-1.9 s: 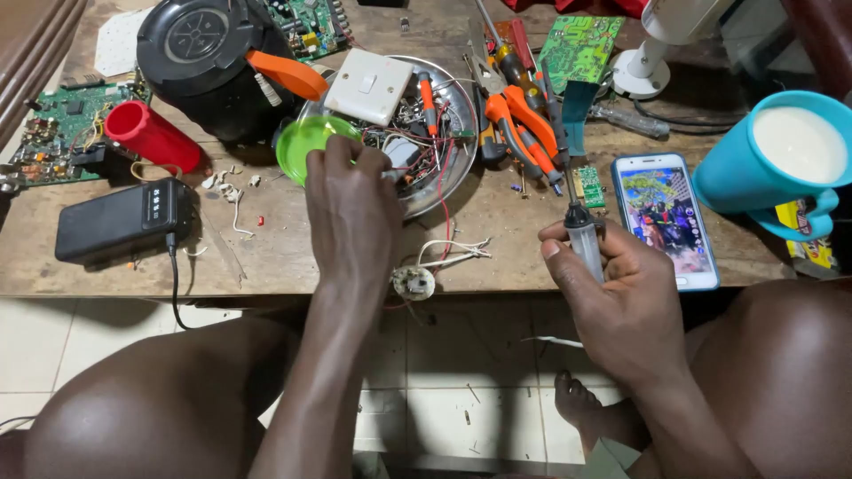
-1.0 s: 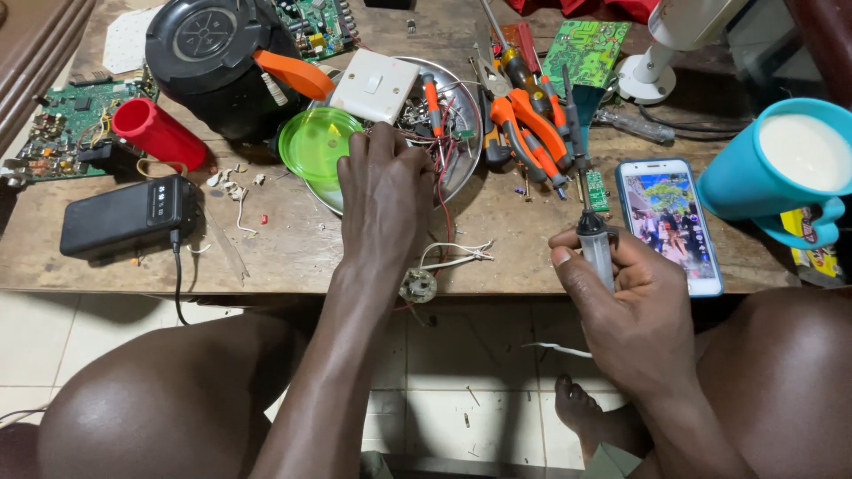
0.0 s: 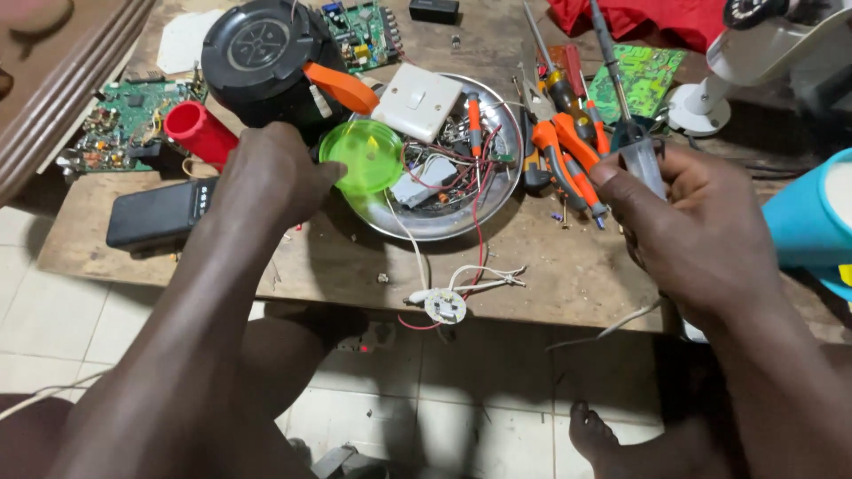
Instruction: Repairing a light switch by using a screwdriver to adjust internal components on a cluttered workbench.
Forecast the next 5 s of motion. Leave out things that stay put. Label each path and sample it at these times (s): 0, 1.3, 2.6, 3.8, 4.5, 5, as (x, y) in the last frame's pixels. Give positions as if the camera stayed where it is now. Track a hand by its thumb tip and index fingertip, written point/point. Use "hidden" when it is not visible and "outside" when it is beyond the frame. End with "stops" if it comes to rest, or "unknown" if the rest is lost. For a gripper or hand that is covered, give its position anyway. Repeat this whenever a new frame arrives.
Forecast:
soldering iron with translucent handle: (635, 144) (662, 171) (631, 181) (712, 141) (722, 143) (700, 157)
small round LED module with white wires: (446, 306) (446, 306) hidden hidden (315, 162) (316, 158)
left hand: (342, 168)/(300, 191) (453, 124)/(434, 142) (477, 410)/(477, 411) unknown
right hand: (596, 169)/(612, 208) (624, 190)/(619, 211) (600, 196)/(610, 227) (664, 162)/(668, 185) (676, 165)/(672, 184) (662, 179)/(656, 197)

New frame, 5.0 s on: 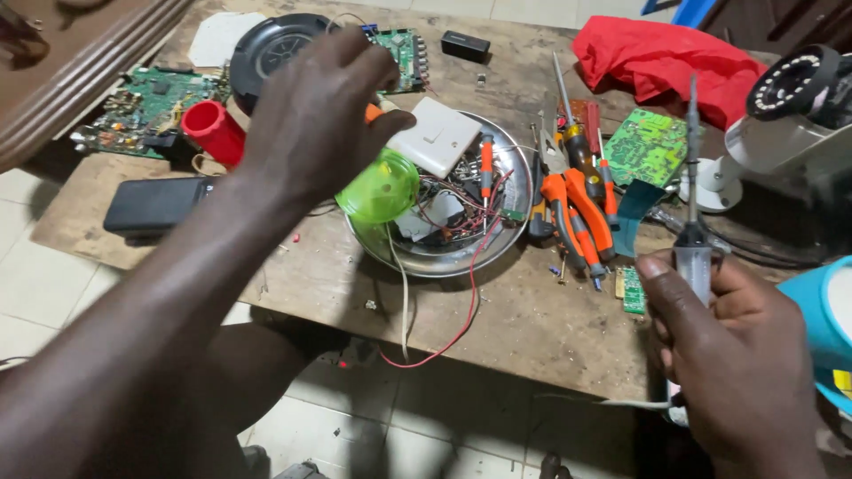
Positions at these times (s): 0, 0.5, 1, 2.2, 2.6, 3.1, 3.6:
white square light switch: (434, 136) (450, 130) (466, 92) (528, 284) (411, 190) (443, 231) (465, 250)
soldering iron with translucent handle: (692, 247) (667, 251) (668, 248) (642, 251) (574, 253) (532, 243) (536, 255)
left hand: (415, 121)/(393, 84) (472, 165)/(426, 113) (493, 128)/(460, 61) (528, 289)/(525, 248) (415, 198)/(406, 166) (446, 230)/(447, 208) (466, 249)/(472, 223)
right hand: (649, 263)/(641, 280) (627, 263)/(621, 280) (630, 261)/(623, 277) (584, 254)/(595, 292) (552, 261)/(561, 276) (517, 250)/(531, 260) (513, 280)/(527, 241)

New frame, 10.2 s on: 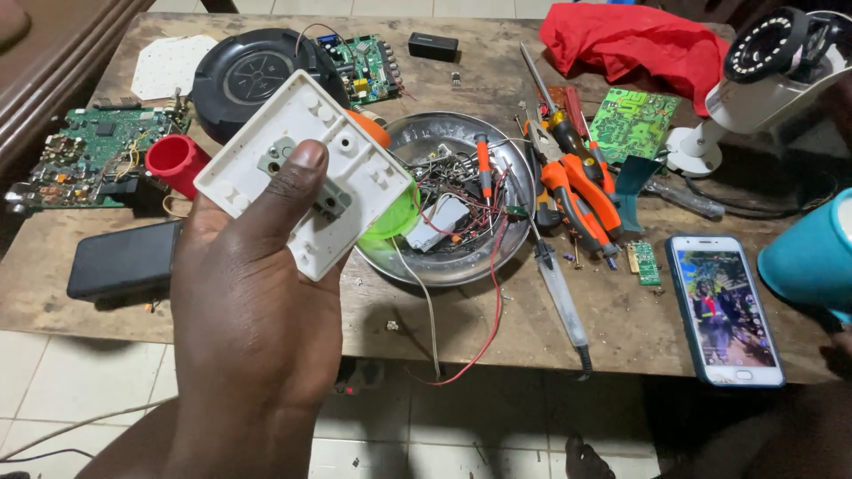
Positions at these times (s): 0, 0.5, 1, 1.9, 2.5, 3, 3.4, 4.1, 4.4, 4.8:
white square light switch: (305, 174) (306, 175) (310, 177) (309, 167) (361, 182) (479, 230) (492, 236) (450, 217) (438, 214) (425, 203)
small orange and grey screwdriver: (603, 173) (603, 173) (603, 173) (616, 144) (622, 130) (612, 234) (576, 246) (658, 191) (608, 171) (613, 183)
left hand: (314, 156)/(290, 100) (317, 154)/(287, 101) (320, 154)/(297, 107) (316, 145)/(302, 96) (364, 160)/(348, 128) (438, 188)/(461, 181) (483, 199)/(489, 181) (445, 190)/(433, 163) (430, 187)/(419, 155) (416, 175)/(406, 147)

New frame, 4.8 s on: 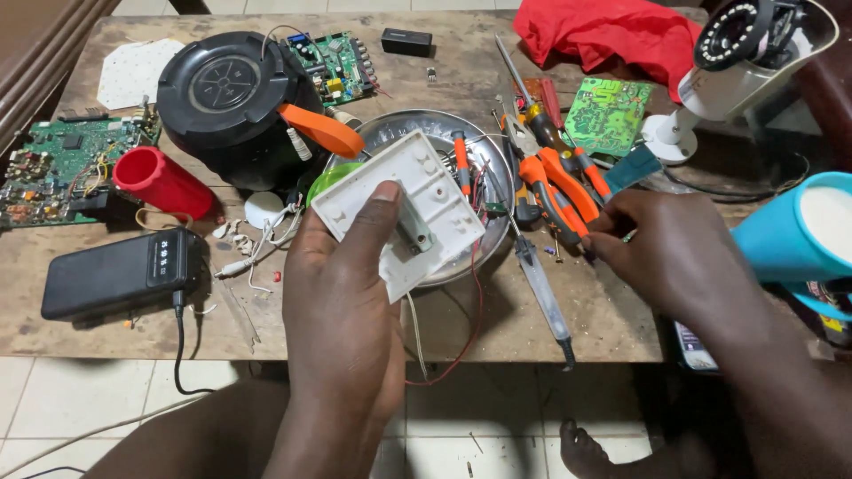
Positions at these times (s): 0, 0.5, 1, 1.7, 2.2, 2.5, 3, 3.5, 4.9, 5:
white square light switch: (398, 216) (400, 220) (416, 226) (437, 230) (228, 184) (146, 184) outside outside outside outside
small orange and grey screwdriver: (574, 221) (599, 251) (658, 263) (640, 250) (607, 249) (590, 249) (583, 259) (585, 255) (567, 258) (567, 258)
left hand: (386, 190)/(377, 159) (388, 193)/(376, 156) (404, 207)/(381, 182) (445, 229)/(404, 158) (204, 177)/(140, 145) (96, 181)/(26, 149) outside outside outside outside
right hand: (594, 240)/(606, 235) (616, 276)/(626, 260) (683, 288)/(675, 270) (659, 270)/(653, 256) (636, 282)/(633, 263) (619, 278)/(617, 264) (600, 278)/(604, 267) (602, 275)/(610, 266) (545, 227)/(574, 232) (536, 224)/(577, 233)

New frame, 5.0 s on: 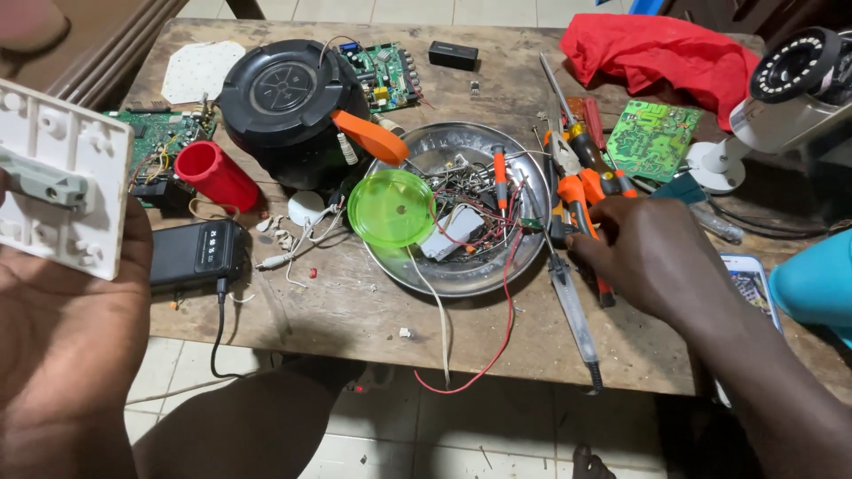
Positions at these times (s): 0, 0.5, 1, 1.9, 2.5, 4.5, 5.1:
white square light switch: (48, 180) (69, 187) (110, 182) (173, 170) (167, 161) (512, 266) (516, 258)
small orange and grey screwdriver: (499, 177) (499, 177) (499, 177) (500, 183) (492, 112) hidden (702, 320)
orange-handled pliers: (580, 192) (636, 146) (619, 153) hidden hidden (617, 158) (617, 158)
left hand: outside/(7, 165) (27, 196)/(42, 171) (59, 169)/(63, 141) (124, 167)/(66, 154) (116, 160)/(71, 141) (482, 225)/(479, 210) (501, 239)/(467, 205)
right hand: (574, 242)/(616, 255) (629, 178)/(627, 189) (611, 188)/(631, 214) (504, 151)/(515, 152) (495, 76)/(498, 58) outside (671, 297)/(665, 291)

